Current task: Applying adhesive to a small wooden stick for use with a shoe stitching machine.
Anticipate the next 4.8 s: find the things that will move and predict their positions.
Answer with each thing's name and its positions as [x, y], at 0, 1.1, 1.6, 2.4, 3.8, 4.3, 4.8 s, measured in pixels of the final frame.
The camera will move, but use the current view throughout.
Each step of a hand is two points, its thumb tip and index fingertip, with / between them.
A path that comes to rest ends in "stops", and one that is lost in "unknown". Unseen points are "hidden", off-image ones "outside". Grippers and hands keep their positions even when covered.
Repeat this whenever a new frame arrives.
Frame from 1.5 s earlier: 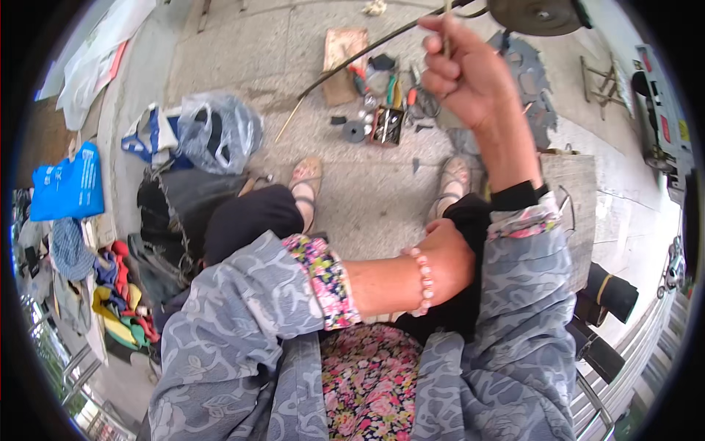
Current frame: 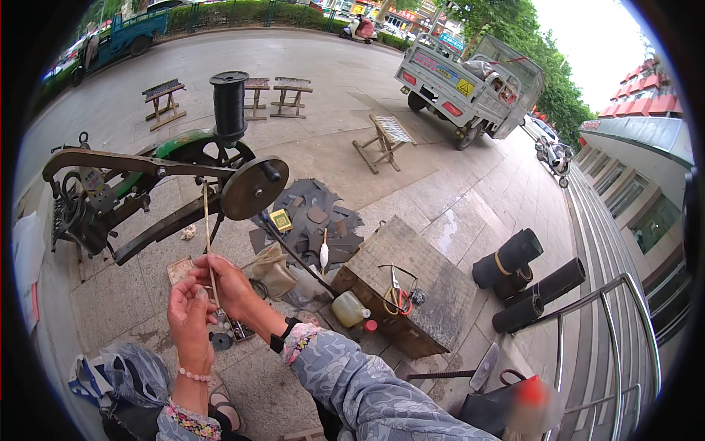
thin wooden stick: [208, 245] [179, 254] [175, 250] [180, 254] [204, 234] [205, 234] [193, 223]
left hand: [202, 290]/[199, 281] [190, 282]/[199, 283] [188, 282]/[195, 280] [189, 282]/[196, 280] [209, 276]/[212, 269] [193, 268]/[192, 253] [189, 260]/[189, 246]
right hand: [212, 256]/[199, 263] [207, 260]/[195, 267] [205, 266]/[192, 273] [203, 268]/[193, 274] [213, 279]/[207, 281] [216, 276]/[207, 277] [219, 277]/[208, 281]

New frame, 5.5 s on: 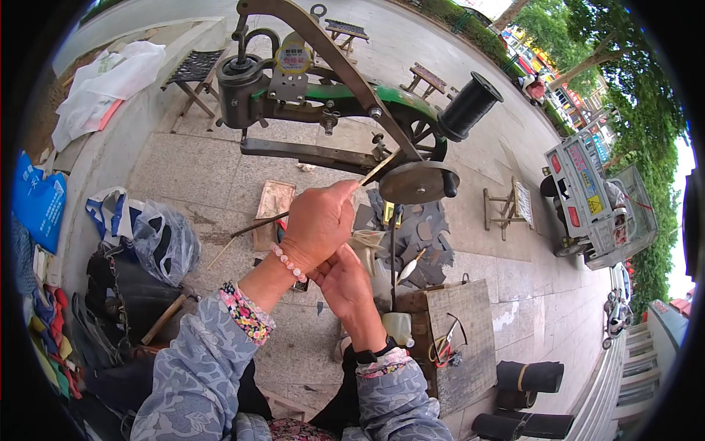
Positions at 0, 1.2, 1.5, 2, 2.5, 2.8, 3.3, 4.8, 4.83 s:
thin wooden stick: [372, 172] [384, 162] [391, 170] [378, 161] [391, 168] [385, 163] [318, 136] [207, 121] [208, 121]
left hand: [349, 201]/[354, 187] [341, 207]/[354, 184] [345, 209]/[363, 190] [342, 206]/[351, 186] [353, 210]/[357, 207] [350, 218]/[354, 220] [297, 203]/[303, 201] [197, 140]/[214, 117] [193, 138]/[211, 120]
right hand: [338, 243]/[324, 238] [324, 238]/[307, 236] [326, 239]/[311, 236] [327, 241]/[315, 242] [322, 242]/[311, 240] [323, 237]/[307, 230] [321, 240]/[302, 238] [313, 240]/[300, 242] [313, 240]/[300, 242]

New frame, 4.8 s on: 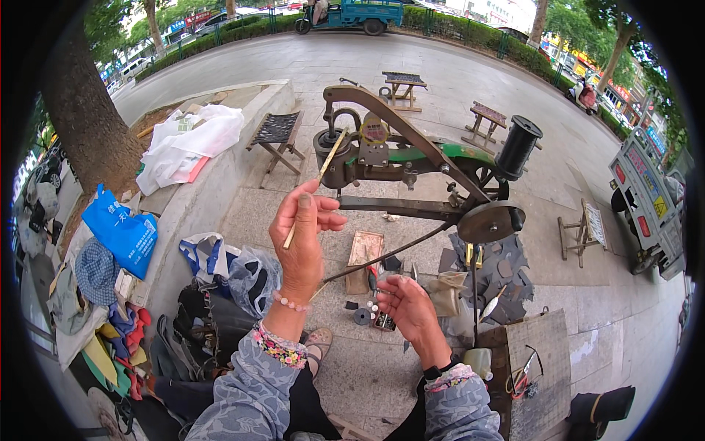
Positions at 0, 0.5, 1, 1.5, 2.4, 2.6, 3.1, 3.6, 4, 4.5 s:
thin wooden stick: [316, 185] [322, 184] [325, 182] [332, 181] [329, 180] [336, 182] [334, 181] [322, 175] [341, 174] [339, 172]
left hand: [308, 198]/[316, 184] [320, 195]/[323, 180] [325, 192]/[328, 178] [336, 196]/[335, 180] [332, 200]/[335, 181] [341, 203]/[341, 181] [337, 204]/[335, 181] [328, 197]/[326, 177] [342, 199]/[343, 181] [343, 199]/[339, 178]

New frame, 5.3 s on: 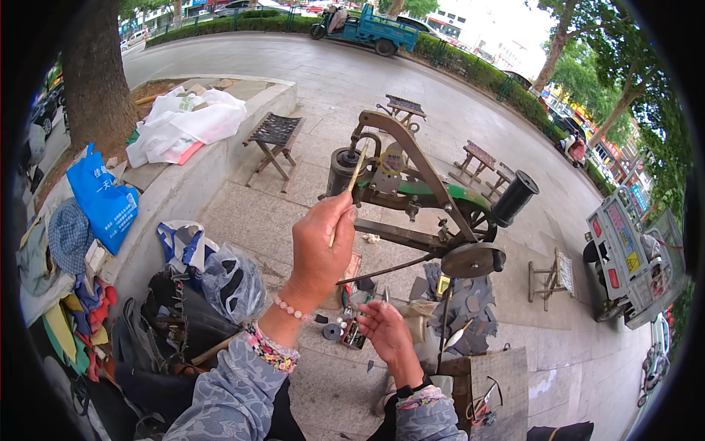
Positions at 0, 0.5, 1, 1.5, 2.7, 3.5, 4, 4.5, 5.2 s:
thin wooden stick: [349, 191] [344, 194] [341, 194] [336, 189] [371, 208] [369, 236] [368, 231] [378, 244] [377, 235]
left hand: [348, 213]/[349, 195] [340, 208]/[343, 192] [332, 205]/[339, 190] [326, 200]/[333, 188] [388, 256]/[387, 229] [381, 282]/[387, 276] [374, 273]/[383, 265] [390, 290]/[398, 283] [388, 272]/[396, 266]

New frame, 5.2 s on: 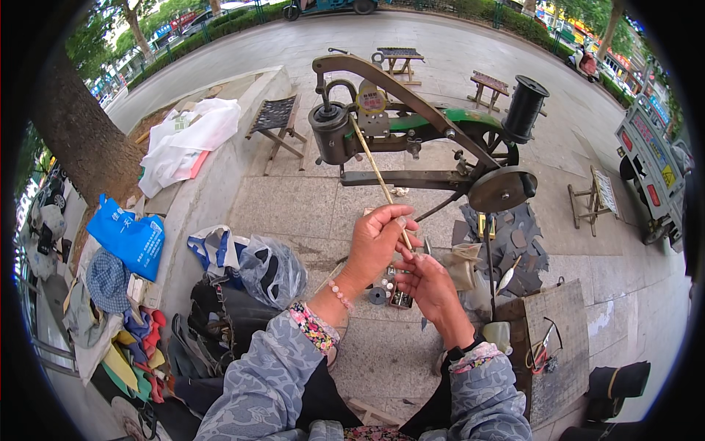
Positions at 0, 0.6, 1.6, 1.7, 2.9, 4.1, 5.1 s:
thin wooden stick: [382, 184] [385, 188] [368, 189] [371, 192] [377, 193] [376, 185] [373, 186]
left hand: [403, 222]/[412, 213] [405, 225]/[413, 210] [370, 208]/[379, 196] [375, 211]/[384, 201] [388, 216]/[395, 212] [387, 207]/[393, 201] [382, 203]/[388, 196]

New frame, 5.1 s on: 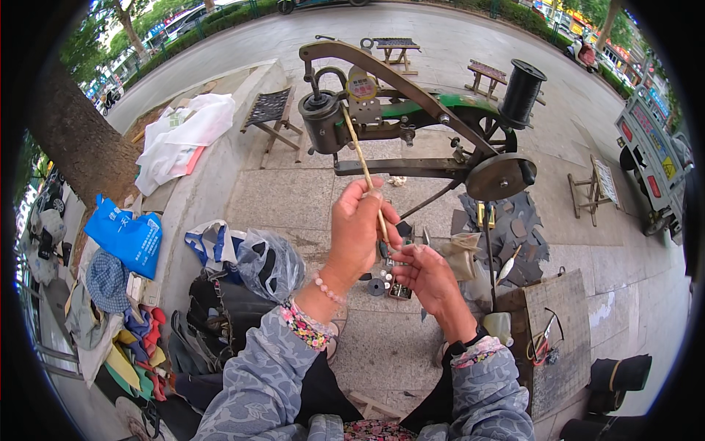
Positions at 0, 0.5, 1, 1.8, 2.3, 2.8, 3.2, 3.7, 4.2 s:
thin wooden stick: [367, 174] [357, 169] [370, 176] [367, 169] [368, 168] [375, 179] [372, 173] [384, 174] [397, 188]
left hand: [377, 191]/[383, 184] [367, 184]/[374, 177] [383, 198]/[390, 192] [377, 191]/[386, 191] [380, 191]/[387, 193] [389, 197]/[393, 201] [389, 196]/[388, 203] [400, 204]/[392, 209] [406, 211]/[410, 218]

